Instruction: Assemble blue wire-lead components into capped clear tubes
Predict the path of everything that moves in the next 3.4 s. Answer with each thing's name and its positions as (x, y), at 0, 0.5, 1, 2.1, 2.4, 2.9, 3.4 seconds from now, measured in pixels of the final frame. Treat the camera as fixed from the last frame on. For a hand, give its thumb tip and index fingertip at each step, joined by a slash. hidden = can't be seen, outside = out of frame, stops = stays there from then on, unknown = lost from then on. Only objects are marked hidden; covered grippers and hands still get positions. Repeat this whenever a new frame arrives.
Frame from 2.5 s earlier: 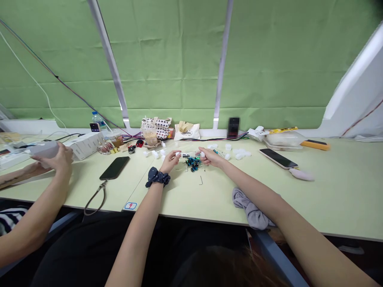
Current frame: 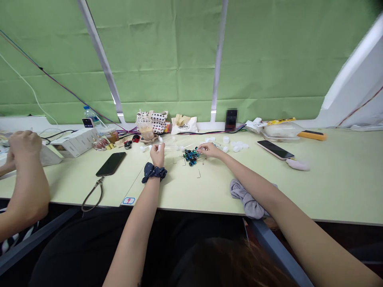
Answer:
clear tube with white caps: (160, 144) (159, 144) (161, 144) (184, 150) (184, 150) (182, 148) (184, 152)
blue wire-lead component: (197, 148) (207, 143) (214, 145) (187, 150) (184, 151) (175, 149) (176, 154)
left hand: (164, 144)/(162, 149) (162, 142)/(159, 143) (167, 147)/(162, 141) (182, 149)/(180, 151) (180, 147)/(178, 153) (170, 149)/(172, 155) (172, 147)/(172, 154)
right hand: (198, 151)/(198, 152) (209, 142)/(211, 140) (218, 148)/(219, 144) (196, 138)/(196, 147) (196, 141)/(195, 148) (193, 145)/(192, 142) (193, 155)/(187, 150)

